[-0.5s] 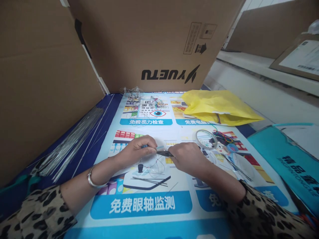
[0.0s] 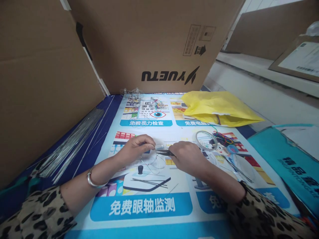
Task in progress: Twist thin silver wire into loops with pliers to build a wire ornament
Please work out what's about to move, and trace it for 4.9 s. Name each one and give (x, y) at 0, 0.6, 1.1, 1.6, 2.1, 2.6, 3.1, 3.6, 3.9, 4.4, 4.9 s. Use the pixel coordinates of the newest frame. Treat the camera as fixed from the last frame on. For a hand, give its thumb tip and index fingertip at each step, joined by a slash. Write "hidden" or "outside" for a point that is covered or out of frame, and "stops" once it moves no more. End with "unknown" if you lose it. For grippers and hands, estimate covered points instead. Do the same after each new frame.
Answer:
pliers with yellow handles: (166, 153) (165, 156) (166, 157) (165, 156) (168, 149) (167, 150) (167, 148) (164, 146) (163, 146) stops
left hand: (154, 147)/(154, 149) (154, 151)/(156, 154) (156, 152)/(156, 156) (156, 152)/(155, 154) (154, 146)/(153, 149) (155, 145)/(153, 148) (148, 138)/(152, 134) (146, 152)/(156, 143) (151, 155)/(154, 139) (151, 156)/(151, 130) (146, 155)/(150, 136)
right hand: (173, 154)/(174, 155) (173, 156)/(173, 158) (174, 156)/(174, 159) (174, 155)/(173, 157) (175, 150)/(175, 152) (174, 152)/(174, 153) (167, 150)/(166, 143) (164, 150)/(164, 141) stops

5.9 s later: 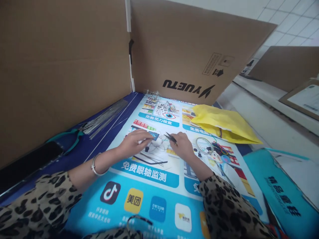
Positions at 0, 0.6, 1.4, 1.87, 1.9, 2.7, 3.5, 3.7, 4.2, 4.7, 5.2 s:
pliers with yellow handles: (172, 139) (172, 138) (165, 147) (163, 150) (163, 150) (159, 151) (161, 145) (164, 143) (165, 144) (162, 142) (162, 141)
left hand: (151, 140)/(154, 139) (147, 168)/(151, 170) (144, 160)/(147, 160) (145, 157)/(148, 157) (145, 157)/(148, 157) (148, 152)/(149, 153) (152, 143)/(153, 143) (155, 140)/(155, 140) (156, 141)/(157, 141) (155, 140)/(158, 139) (154, 138)/(157, 140)
right hand: (172, 141)/(170, 135) (170, 140)/(169, 136) (162, 151)/(159, 149) (158, 152)/(158, 153) (158, 152)/(158, 152) (162, 151)/(158, 152) (165, 145)/(159, 143) (167, 144)/(162, 140) (167, 144)/(162, 140) (165, 144)/(161, 141) (164, 144)/(161, 140)

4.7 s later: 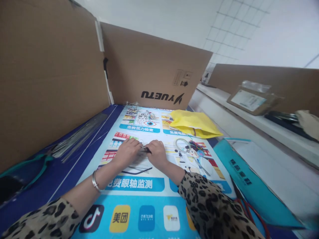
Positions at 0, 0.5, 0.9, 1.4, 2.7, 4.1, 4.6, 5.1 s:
pliers with yellow handles: (147, 149) (146, 149) (146, 149) (145, 150) (154, 144) (159, 140) stops
left hand: (140, 148)/(143, 148) (138, 147)/(141, 148) (137, 148)/(141, 148) (136, 149)/(139, 150) (141, 144)/(142, 144) (146, 140)/(145, 141) stops
right hand: (150, 151)/(146, 149) (149, 151)/(146, 148) (148, 151)/(146, 148) (149, 152)/(145, 149) (155, 145)/(150, 144) (151, 142)/(152, 140) stops

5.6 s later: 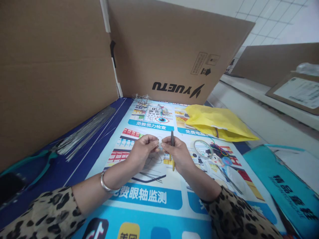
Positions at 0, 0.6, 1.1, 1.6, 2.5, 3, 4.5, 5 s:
pliers with yellow handles: (172, 143) (172, 143) (173, 143) (173, 143) (180, 134) (165, 145) (161, 150) (162, 153)
looped silver wire ornament: (159, 150) (159, 151) (160, 151) (160, 150) (151, 157) stops
left hand: (160, 142)/(158, 143) (162, 143)/(157, 144) (162, 144)/(158, 145) (162, 143)/(158, 142) (151, 131)/(150, 135) (149, 131)/(147, 135) (154, 135)/(151, 139) (155, 139)/(154, 143)
right hand: (162, 144)/(164, 142) (161, 144)/(164, 142) (161, 144)/(164, 142) (162, 144)/(164, 143) (174, 131)/(171, 134) (159, 147)/(162, 150) (165, 151)/(165, 152) (159, 157)/(165, 161)

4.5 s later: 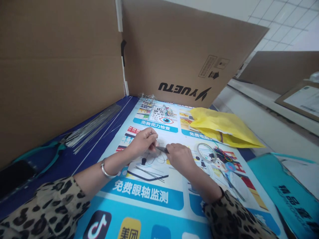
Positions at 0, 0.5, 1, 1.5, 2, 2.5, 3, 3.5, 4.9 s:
pliers with yellow handles: (165, 150) (165, 153) (168, 156) (186, 135) (173, 143) (164, 149) (163, 150) (163, 151) (164, 162)
left hand: (159, 135)/(157, 138) (160, 139)/(159, 143) (161, 141)/(160, 146) (156, 133)/(155, 137) (154, 133)/(150, 137) (157, 137)/(154, 142) (157, 138)/(154, 143) (157, 138)/(154, 144) (163, 152)/(163, 157)
right hand: (168, 151)/(169, 152) (162, 157)/(168, 161) (165, 162)/(172, 166) (178, 134)/(176, 136) (167, 146)/(167, 141) (167, 150)/(168, 144) (168, 149)/(168, 144) (169, 149)/(167, 144) (162, 169)/(167, 177)

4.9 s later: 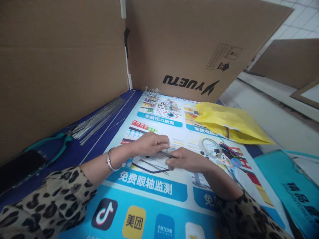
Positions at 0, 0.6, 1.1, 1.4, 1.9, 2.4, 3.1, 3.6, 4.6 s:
pliers with yellow handles: (168, 155) (171, 144) (172, 144) (178, 139) (178, 141) (177, 141) (175, 142) (179, 141) (174, 144)
looped silver wire ornament: (160, 154) (160, 154) (160, 154) (160, 154) (166, 145) (166, 145) stops
left hand: (167, 146)/(168, 151) (161, 131)/(160, 136) (165, 135)/(163, 140) (159, 130)/(158, 128) (163, 136)/(161, 138) (161, 133)/(156, 138) (166, 140)/(162, 136) (166, 140)/(162, 137) (165, 144)/(163, 139)
right hand: (166, 162)/(171, 170) (168, 148)/(177, 155) (168, 147)/(176, 154) (174, 140)/(180, 148) (175, 142)/(180, 146) (173, 143)/(179, 146) (172, 144)/(178, 146) (175, 142)/(180, 144) (172, 145)/(177, 146)

